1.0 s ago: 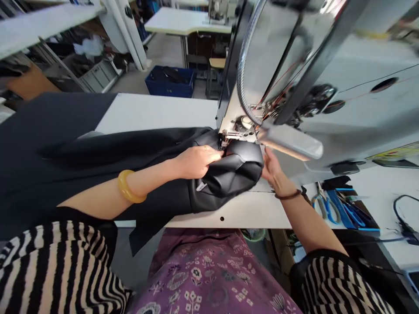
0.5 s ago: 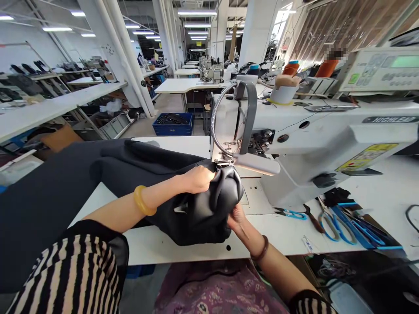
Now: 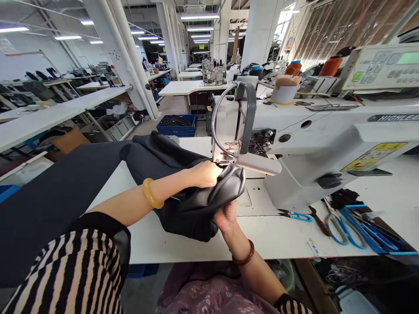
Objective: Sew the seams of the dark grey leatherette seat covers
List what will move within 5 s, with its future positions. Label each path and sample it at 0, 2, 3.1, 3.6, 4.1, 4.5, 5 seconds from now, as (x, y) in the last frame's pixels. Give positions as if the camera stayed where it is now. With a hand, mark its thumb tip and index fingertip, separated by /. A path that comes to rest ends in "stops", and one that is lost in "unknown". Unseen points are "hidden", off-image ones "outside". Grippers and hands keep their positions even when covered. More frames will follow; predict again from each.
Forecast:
dark grey leatherette seat cover: (183, 194) (196, 189) (202, 185) (199, 186) (191, 210) (192, 205) (185, 207)
left hand: (212, 175)/(214, 179) (217, 182)/(209, 182) (220, 180)/(209, 178) (211, 186)/(206, 183) (215, 191)/(217, 184) (212, 187)/(218, 182) (214, 181)/(218, 182)
right hand: (220, 190)/(214, 188) (228, 186)/(221, 188) (219, 190)/(216, 183) (225, 195)/(223, 192) (255, 180)/(256, 183) (225, 192)/(220, 195) (232, 187)/(227, 188)

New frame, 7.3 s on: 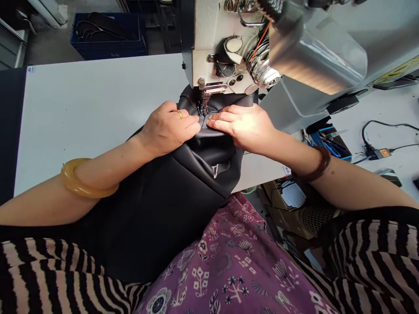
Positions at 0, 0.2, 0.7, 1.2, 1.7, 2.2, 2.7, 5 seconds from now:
dark grey leatherette seat cover: (177, 183) (177, 184) (179, 185) (176, 184) (178, 185) (180, 184) (182, 187) (140, 180)
left hand: (193, 118)/(189, 134) (195, 119)/(190, 134) (198, 118)/(195, 131) (196, 126)/(199, 126) (199, 120)/(195, 128) (199, 125)/(191, 124) (202, 127)/(194, 125) (116, 165)/(93, 148)
right hand: (227, 126)/(209, 125) (231, 125)/(208, 123) (224, 123)/(209, 122) (222, 130)/(206, 125) (220, 121)/(209, 121) (222, 115)/(210, 117) (206, 135)/(207, 133) (190, 214)/(184, 217)

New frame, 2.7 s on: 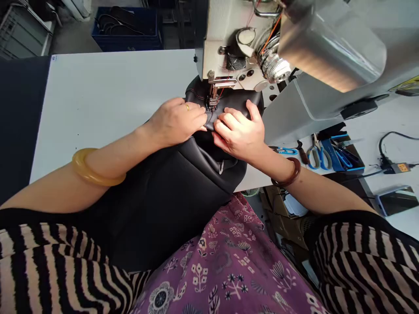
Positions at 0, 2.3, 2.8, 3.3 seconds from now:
dark grey leatherette seat cover: (183, 179) (144, 169) (178, 188) (174, 174)
left hand: (208, 122)/(201, 120) (124, 151)/(104, 133) (151, 169)/(157, 171) (123, 194)/(133, 175)
right hand: (212, 130)/(213, 129) (188, 207)/(183, 209) unknown

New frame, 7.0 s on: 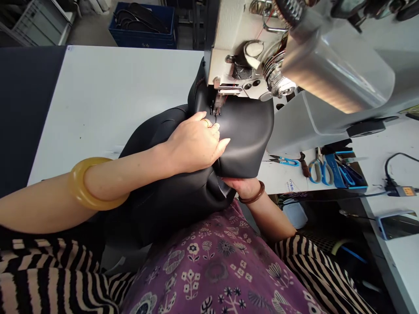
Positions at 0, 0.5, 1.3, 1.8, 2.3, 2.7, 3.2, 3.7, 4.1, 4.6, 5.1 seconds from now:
dark grey leatherette seat cover: (187, 179) (186, 176) (183, 182) (179, 179) (175, 174) (165, 169) (162, 167) (164, 164) stops
left hand: (228, 141)/(216, 137) (226, 135)/(214, 135) (221, 144)/(212, 139) (218, 135)/(209, 134) unknown

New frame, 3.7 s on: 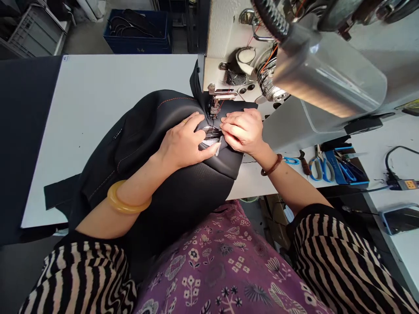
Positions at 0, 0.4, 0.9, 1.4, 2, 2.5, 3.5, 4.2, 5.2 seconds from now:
dark grey leatherette seat cover: (164, 170) (163, 169) (163, 166) (164, 167) (164, 171) (165, 169) (165, 171) (155, 174) (204, 138)
left hand: (215, 143)/(203, 140) (214, 136)/(203, 132) (211, 137)/(202, 135) (212, 138)/(201, 137) (212, 137)/(200, 138) (211, 137)/(202, 136) (214, 140)/(204, 136) (222, 191)/(228, 173) (193, 139)/(201, 139)
right hand: (220, 132)/(216, 131) (222, 121)/(217, 123) (223, 121)/(216, 122) (225, 119)/(217, 119) (225, 119)/(218, 121) (223, 119)/(216, 120) (225, 120)/(219, 121) (225, 118)/(217, 120) (198, 148)/(206, 149)

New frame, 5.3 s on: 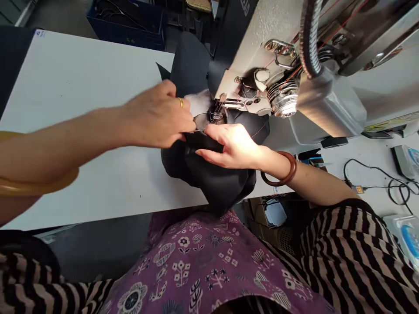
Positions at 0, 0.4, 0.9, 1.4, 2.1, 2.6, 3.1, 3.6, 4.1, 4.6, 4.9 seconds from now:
dark grey leatherette seat cover: (206, 140) (214, 145) (215, 145) (214, 147) (222, 149) stops
left hand: (184, 129)/(177, 133) (209, 131)/(203, 133) (203, 156)/(210, 143) (200, 145)/(213, 137) (203, 142)/(213, 128) stops
right hand: (196, 149)/(208, 144) (224, 153)/(219, 148) (215, 148)/(218, 149) (220, 135)/(222, 133) (222, 127)/(222, 114) (221, 124)/(223, 115) stops

